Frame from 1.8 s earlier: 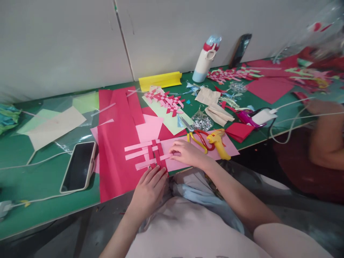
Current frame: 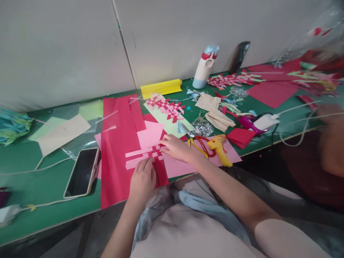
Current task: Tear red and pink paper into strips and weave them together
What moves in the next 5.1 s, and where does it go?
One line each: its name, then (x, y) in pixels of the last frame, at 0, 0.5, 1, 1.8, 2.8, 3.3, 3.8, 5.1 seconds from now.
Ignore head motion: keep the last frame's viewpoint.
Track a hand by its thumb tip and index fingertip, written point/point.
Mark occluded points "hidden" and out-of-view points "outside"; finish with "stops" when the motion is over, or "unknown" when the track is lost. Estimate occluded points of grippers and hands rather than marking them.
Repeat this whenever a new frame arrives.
red and pink woven paper strips: (154, 156) (154, 156) (150, 156) (142, 157) (146, 160) stops
left hand: (151, 168)/(155, 159) (151, 165)/(154, 159) (153, 158)/(144, 152) (141, 157)/(140, 153) (142, 177)/(146, 170) (142, 177)/(145, 170) (142, 178)/(144, 170) (140, 171)/(139, 163)
right hand: (161, 150)/(158, 146) (158, 149)/(157, 147) (152, 142)/(148, 144) (142, 150)/(139, 149) (169, 151)/(169, 148) (164, 156)/(166, 151) (152, 156)/(156, 147) (152, 152)/(155, 149)

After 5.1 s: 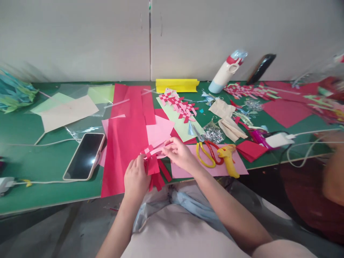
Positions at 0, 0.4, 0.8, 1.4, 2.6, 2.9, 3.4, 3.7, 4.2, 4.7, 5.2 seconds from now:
left hand: (145, 165)/(145, 157) (145, 164)/(146, 156) (148, 164)/(146, 157) (147, 162)/(145, 156) (146, 157)/(142, 161) (153, 161)/(146, 157) (151, 165)/(153, 158) (152, 166)/(153, 158) (156, 164)/(154, 158) (155, 155)/(149, 158) (154, 154)/(150, 156)
right hand: (163, 149)/(166, 146) (164, 166)/(153, 159) (156, 159)/(154, 162) (153, 160)/(151, 162) (162, 166)/(156, 165) (163, 162)/(158, 164) (165, 154)/(165, 152) (164, 147)/(166, 137) (161, 145)/(162, 138) stops

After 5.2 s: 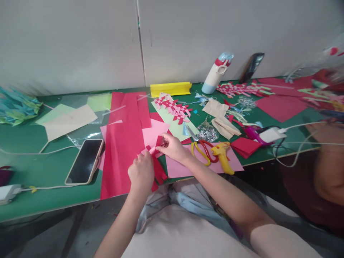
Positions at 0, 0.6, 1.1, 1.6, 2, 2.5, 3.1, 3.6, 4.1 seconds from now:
left hand: (149, 156)/(146, 158) (147, 159)/(144, 164) (154, 165)/(148, 160) (152, 171)/(150, 160) (140, 185)/(143, 182) (141, 179)/(141, 181) (142, 160)/(142, 150) (142, 160)/(143, 151) (145, 157)/(141, 150)
right hand: (157, 148)/(156, 138) (158, 143)/(159, 134) (156, 144)/(157, 137) (155, 155)/(151, 150) (164, 167)/(159, 169) (163, 159)/(161, 161) (155, 158)/(149, 149) (155, 160)/(150, 150) (153, 162)/(151, 150)

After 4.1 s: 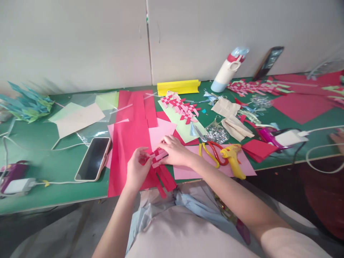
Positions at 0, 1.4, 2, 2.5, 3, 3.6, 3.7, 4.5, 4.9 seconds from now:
left hand: (151, 157)/(148, 150) (158, 169)/(159, 168) (158, 168)/(160, 168) (159, 169)/(162, 169) (159, 168)/(162, 169) (155, 166)/(159, 167) stops
right hand: (159, 162)/(157, 149) (164, 164)/(156, 149) (158, 158)/(168, 157) (161, 152)/(166, 155) (160, 158)/(169, 155) (157, 156)/(169, 153) (157, 156)/(169, 152) (160, 167)/(161, 154) (158, 168)/(169, 152)

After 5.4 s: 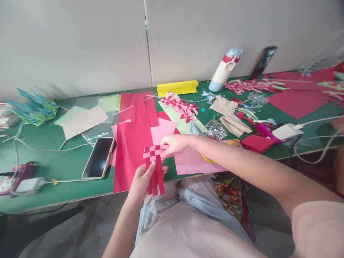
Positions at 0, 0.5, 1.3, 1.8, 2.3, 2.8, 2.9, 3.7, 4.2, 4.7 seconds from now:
red and pink woven paper strips: (155, 155) (157, 158) (162, 168) (159, 163) (165, 166) (166, 166) (166, 166) (166, 164) (167, 161) (164, 159)
left hand: (155, 161)/(161, 161) (159, 163)/(165, 166) (162, 171)/(167, 175) (159, 167)/(160, 177) (165, 170)/(168, 168) (162, 160)/(160, 163) (162, 160)/(161, 161) (157, 155)/(161, 161) (164, 167)/(168, 167) (167, 167)/(167, 169)
right hand: (160, 159)/(169, 147) (158, 157)/(161, 155) (162, 160)/(157, 160) (173, 151)/(178, 155) (171, 159)/(172, 162) (170, 159)/(170, 162) (170, 159)/(170, 162) (171, 156)/(172, 160) (172, 158)/(173, 157) (173, 160)/(168, 151)

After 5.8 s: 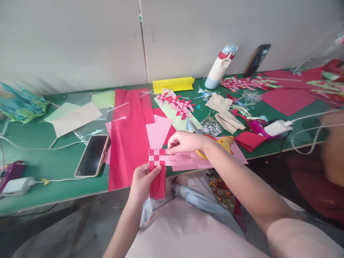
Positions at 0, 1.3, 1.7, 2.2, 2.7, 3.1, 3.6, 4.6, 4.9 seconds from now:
red and pink woven paper strips: (159, 158) (159, 158) (160, 158) (160, 158) (159, 155) (149, 158) (157, 179) (163, 189) (163, 189)
left hand: (162, 166)/(162, 168) (162, 166)/(163, 167) (163, 166)/(165, 168) (163, 165)/(165, 169) (163, 165)/(164, 167) (154, 163)/(155, 165) (161, 187)/(163, 190) (168, 197)/(169, 199) (167, 196)/(169, 197)
right hand: (169, 154)/(171, 155) (173, 164)/(180, 150) (174, 166)/(180, 154) (168, 164)/(168, 155) (160, 160)/(154, 144) (166, 166)/(168, 173) (165, 180)/(170, 190) (170, 189)/(173, 196) (171, 188)/(175, 197)

